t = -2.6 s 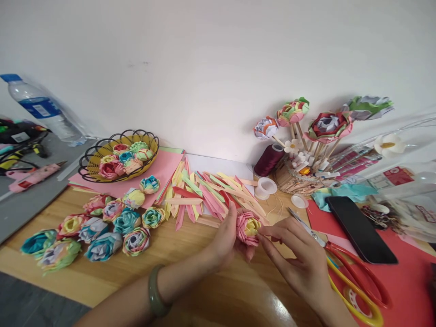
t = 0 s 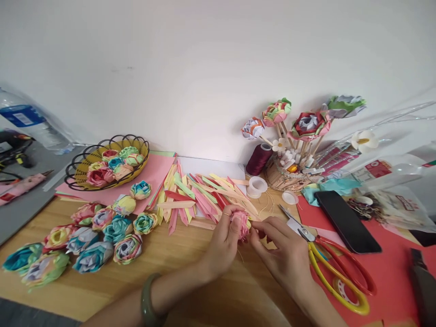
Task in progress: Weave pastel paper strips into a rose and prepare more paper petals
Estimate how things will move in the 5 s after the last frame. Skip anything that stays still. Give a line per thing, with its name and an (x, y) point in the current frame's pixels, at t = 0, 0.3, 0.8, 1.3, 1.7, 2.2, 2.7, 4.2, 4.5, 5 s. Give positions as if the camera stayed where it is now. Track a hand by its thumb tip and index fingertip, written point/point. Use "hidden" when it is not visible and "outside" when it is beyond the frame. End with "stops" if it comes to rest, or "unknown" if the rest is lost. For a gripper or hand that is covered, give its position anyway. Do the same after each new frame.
pink and yellow paper rose: (240, 226) (243, 227) (240, 224) (240, 226) (240, 229) (238, 226) (237, 218) (243, 226) stops
left hand: (239, 214)/(246, 213) (239, 209)/(247, 218) (233, 206)/(245, 213) (233, 200)/(250, 217) (233, 204)/(254, 220) (230, 199)/(251, 216) (228, 204)/(241, 205) (242, 213)/(247, 216) stops
right hand: (256, 230)/(249, 231) (255, 225)/(249, 236) (252, 229)/(242, 233) (265, 234)/(257, 227) (263, 237)/(257, 225) (258, 240)/(253, 236) (250, 231)/(247, 226) (251, 230)/(250, 241) stops

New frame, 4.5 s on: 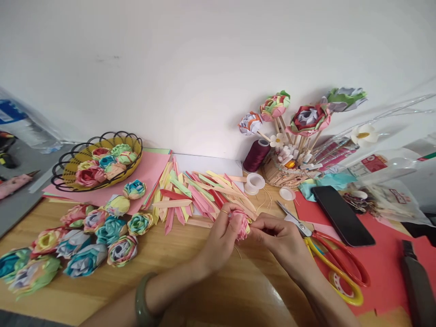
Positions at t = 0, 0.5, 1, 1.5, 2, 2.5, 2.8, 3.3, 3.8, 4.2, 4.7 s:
right hand: (247, 226)/(247, 238) (247, 225)/(246, 237) (245, 227)/(242, 238) (246, 228)/(239, 236) (247, 226)/(243, 234) (249, 228)/(247, 231) (253, 226)/(246, 226) (249, 226)/(251, 241) (249, 226)/(247, 231) (249, 225)/(239, 226) (247, 230)/(243, 237)

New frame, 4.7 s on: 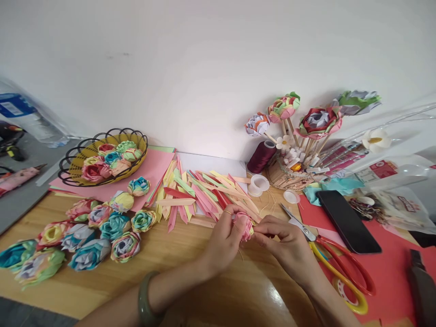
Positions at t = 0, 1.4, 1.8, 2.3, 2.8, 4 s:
right hand: (251, 232)/(247, 239) (248, 231)/(250, 240) (249, 228)/(243, 232) (249, 230)/(249, 239) (251, 228)/(246, 232) (258, 232)/(258, 227)

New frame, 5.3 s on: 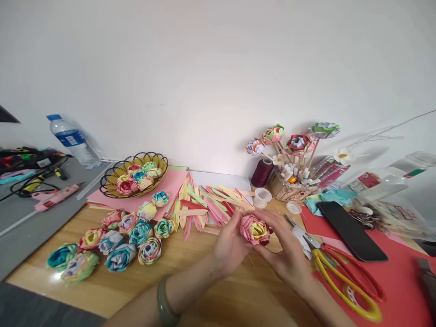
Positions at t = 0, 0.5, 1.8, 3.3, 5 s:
pink and yellow paper rose: (255, 230) (232, 235) (191, 199) (158, 158) (158, 162)
left hand: (238, 208)/(257, 213) (230, 237)/(237, 219) (163, 240)/(175, 239) (153, 164)/(158, 159) (207, 177)/(214, 175)
right hand: (251, 237)/(253, 214) (242, 253)/(248, 212) (189, 207)/(188, 191) (162, 164)/(158, 150) unknown

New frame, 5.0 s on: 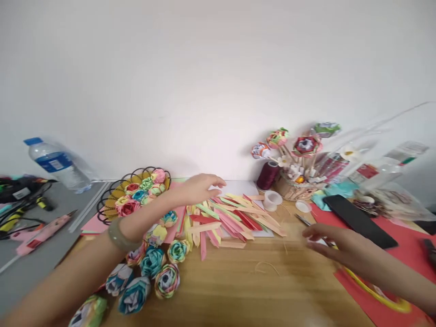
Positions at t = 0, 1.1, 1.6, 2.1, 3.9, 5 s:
wooden holder with stemmed paper flowers: (297, 183) (307, 187) (307, 184) (334, 187) (354, 198) (304, 185)
left hand: (218, 190)/(225, 186) (289, 193)/(287, 180) (289, 195)/(292, 178) (296, 193)/(304, 188) (277, 201)/(282, 198) (270, 179)/(270, 167)

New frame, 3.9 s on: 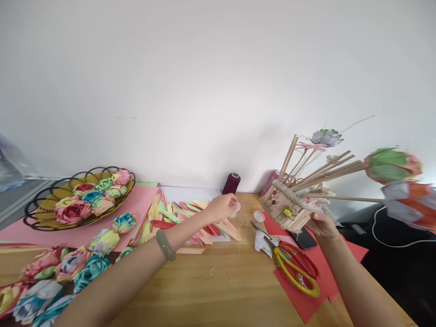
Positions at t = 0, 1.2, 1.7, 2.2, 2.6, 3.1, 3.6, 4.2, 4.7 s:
wooden holder with stemmed paper flowers: (289, 205) (257, 194) (253, 197) stops
left hand: (234, 205)/(239, 203) (232, 187)/(233, 176) (236, 187)/(230, 176) (233, 188)/(229, 176) (243, 198)/(245, 192) (248, 195)/(244, 187) (248, 213)/(242, 207) (226, 257)/(226, 246) (196, 290)/(207, 273)
right hand: (306, 199)/(297, 194) (252, 195)/(270, 185) (262, 206)/(269, 193) (254, 206)/(267, 193) (263, 202)/(261, 198) (258, 213)/(255, 208) (277, 255)/(270, 244) (275, 255)/(261, 250) (235, 234)/(232, 228)

